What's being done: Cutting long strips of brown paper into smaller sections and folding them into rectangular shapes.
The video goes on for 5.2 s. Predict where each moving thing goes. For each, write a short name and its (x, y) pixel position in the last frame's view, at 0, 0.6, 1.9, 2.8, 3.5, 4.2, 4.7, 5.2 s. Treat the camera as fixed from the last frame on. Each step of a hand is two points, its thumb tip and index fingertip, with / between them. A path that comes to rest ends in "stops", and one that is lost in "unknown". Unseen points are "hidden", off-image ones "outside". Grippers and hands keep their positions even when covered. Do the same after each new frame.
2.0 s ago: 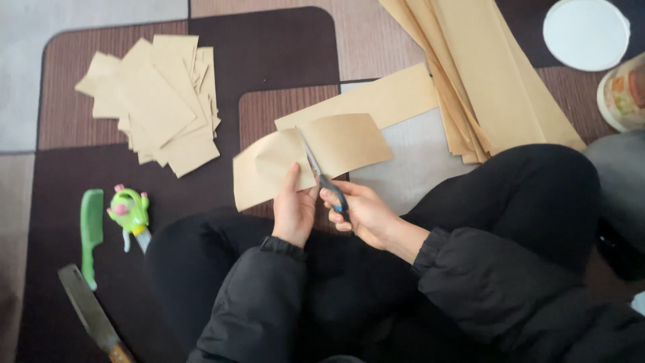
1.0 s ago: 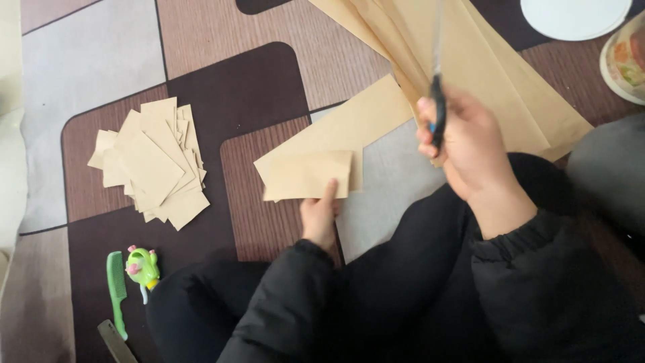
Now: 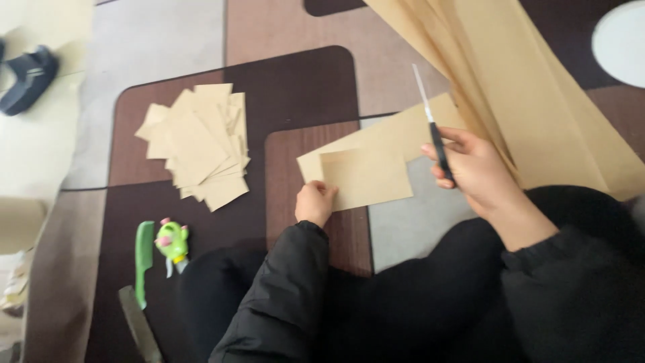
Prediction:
black and blue scissors: (434, 133) (420, 156) (385, 233) (380, 269) stops
short brown paper piece: (367, 177) (186, 167) (180, 174) stops
short brown paper piece: (363, 182) (180, 177) hidden hidden hidden hidden hidden hidden
brown paper strip: (378, 134) (378, 134) (368, 161) (365, 179) (348, 173) (351, 215) (334, 202) (306, 203)
left hand: (336, 191)/(324, 191) (229, 181)/(237, 182) (307, 185)/(310, 185) (327, 220)/(350, 216) (315, 206)/(324, 200) (335, 226)/(335, 226) (312, 211)/(319, 216) (293, 208)/(298, 200)
right hand: (424, 148)/(435, 135) (422, 167)/(425, 149) (400, 237)/(400, 218) (404, 189)/(393, 187) (403, 196)/(408, 196) (349, 193)/(348, 166) (354, 199)/(393, 149) (334, 241)/(341, 233)

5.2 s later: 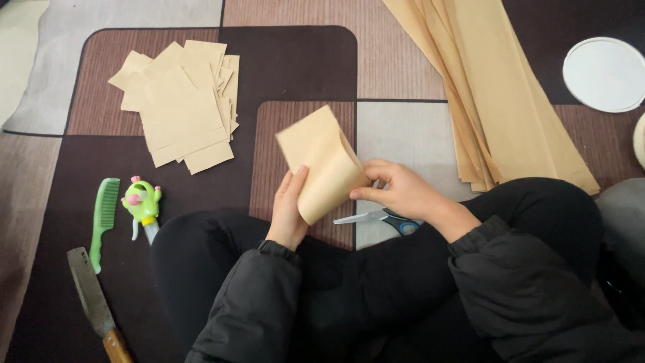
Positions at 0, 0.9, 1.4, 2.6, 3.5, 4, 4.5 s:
brown paper strip: (321, 163) (316, 168) (361, 196) (364, 202) (352, 166) (356, 162) (357, 167)
left hand: (302, 170)/(303, 165) (289, 167)/(299, 181) (345, 187)/(340, 200) (344, 184)/(346, 186) (296, 169)/(305, 169) (304, 166)/(301, 160) (316, 172)/(315, 167)
right hand: (350, 198)/(353, 192) (353, 195)/(356, 178) (360, 167)/(361, 147) (362, 160)/(362, 161) (399, 132)/(398, 133) (405, 134)/(404, 134) (401, 129)/(410, 114)

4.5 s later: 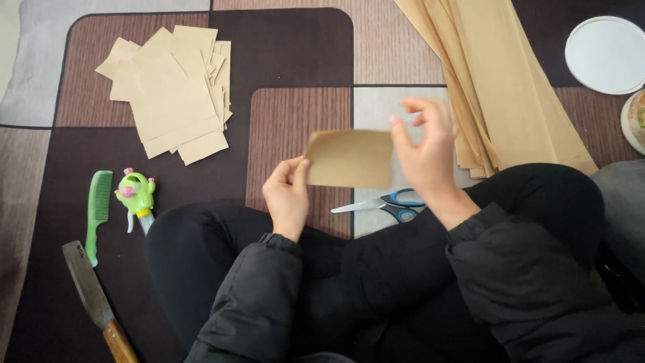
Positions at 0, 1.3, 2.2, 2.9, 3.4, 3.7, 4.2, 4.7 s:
black and blue scissors: (387, 204) (387, 204) (387, 204) (387, 204) (387, 204) (376, 215) (295, 226) (295, 198)
brown paper strip: (349, 158) (348, 184) (348, 167) (361, 189) (305, 132) (276, 147) (263, 147) (266, 151)
left hand: (307, 163)/(306, 159) (325, 172)/(328, 170) (319, 166)/(312, 154) (315, 182)/(311, 149) (291, 162)/(294, 171) (290, 166)/(284, 167) (281, 153)/(267, 159) (281, 155)/(280, 160)
right hand: (393, 118)/(402, 102) (348, 155)/(349, 156) (379, 129)/(379, 114) (370, 149)/(381, 127) (397, 161)/(402, 167) (404, 203)/(408, 207) (374, 221)/(361, 194) (331, 212)/(333, 218)

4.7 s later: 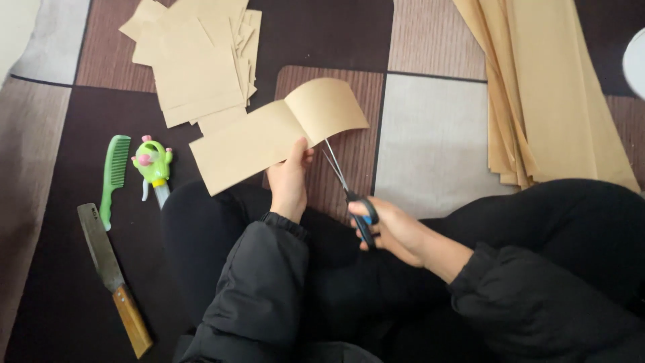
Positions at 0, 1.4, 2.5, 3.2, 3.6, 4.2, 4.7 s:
black and blue scissors: (352, 198) (356, 180) (349, 181) (349, 182) (349, 182) (350, 182) (361, 172)
brown paper strip: (287, 129) (304, 128) (303, 128) (301, 127) (298, 129) (297, 131) (314, 133)
left hand: (303, 135)/(300, 140) (332, 142)/(329, 145) (328, 143)/(324, 144) (325, 141)/(322, 144) (324, 137)/(321, 142) (312, 128)/(314, 139) (343, 142)/(321, 136)
right hand: (351, 202)/(350, 208) (358, 175)/(353, 190) (351, 180)/(356, 189) (350, 182)/(353, 191) (351, 187)/(351, 190) (349, 189)/(347, 187) (359, 171)/(359, 181)

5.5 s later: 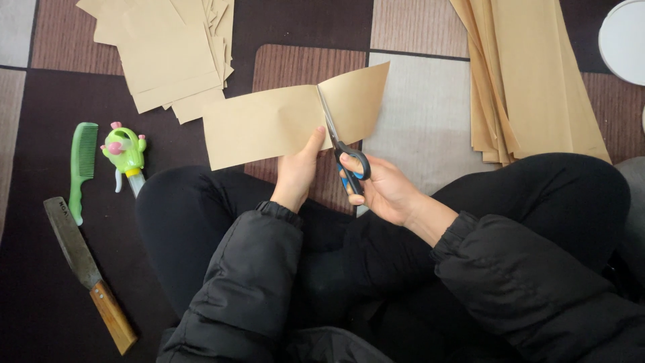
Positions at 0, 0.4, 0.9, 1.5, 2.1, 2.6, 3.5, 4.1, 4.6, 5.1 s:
black and blue scissors: (338, 147) (337, 148) (337, 147) (338, 147) (341, 144) (340, 144) (531, 41) (494, 40) (440, 55) (412, 78)
brown paper strip: (297, 119) (298, 120) (300, 119) (299, 119) (302, 120) (303, 122) (276, 133) (337, 155) (335, 131) (284, 86)
short brown paper piece: hidden hidden hidden hidden hidden hidden (386, 165) (386, 165) (386, 149) (292, 64)
left hand: (326, 129)/(305, 121) (326, 132)/(306, 125) (324, 132)/(311, 129) (323, 132)/(312, 129) (328, 132)/(318, 134) (328, 131)/(319, 134) (320, 163)/(306, 153) (363, 185)/(356, 190) (343, 145)/(328, 160) (265, 98)/(247, 89)
right hand: (339, 152)/(345, 164) (337, 153)/(343, 164) (337, 155)/(341, 164) (339, 153)/(341, 163) (340, 148)/(344, 159) (338, 149)/(343, 162) (507, 64)/(496, 73) (471, 54)/(457, 53) (421, 73)/(413, 69) (398, 96)/(394, 91)

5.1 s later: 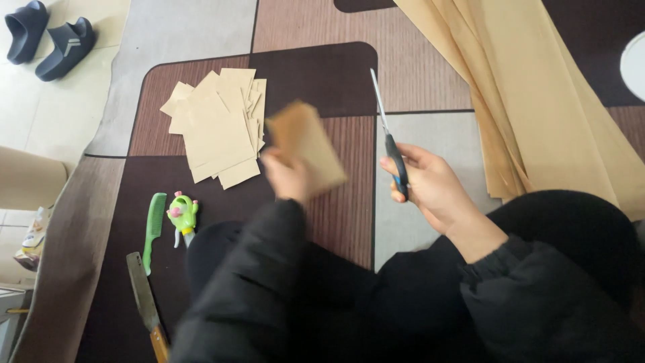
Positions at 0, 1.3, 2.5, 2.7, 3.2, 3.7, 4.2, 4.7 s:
black and blue scissors: (390, 144) (530, 42) (470, 102) stops
brown paper strip: (307, 147) (237, 143) stops
long brown paper strip: hidden hidden hidden (558, 61) (545, 14) (370, 172) (342, 167) (354, 170)
left hand: (294, 157)/(279, 152) (338, 208)/(343, 193) (343, 209)/(347, 198) (347, 208)/(350, 196) (353, 198)/(357, 188) (314, 178)/(315, 176) (309, 190)/(297, 149) (285, 173)/(315, 164)
right hand: (381, 159)/(386, 152) (520, 71)/(528, 72) (545, 65)/(538, 75) (528, 101)/(558, 101) (540, 54)/(536, 58) (350, 224)/(354, 228) (404, 137)/(390, 155) (381, 158)/(388, 157)

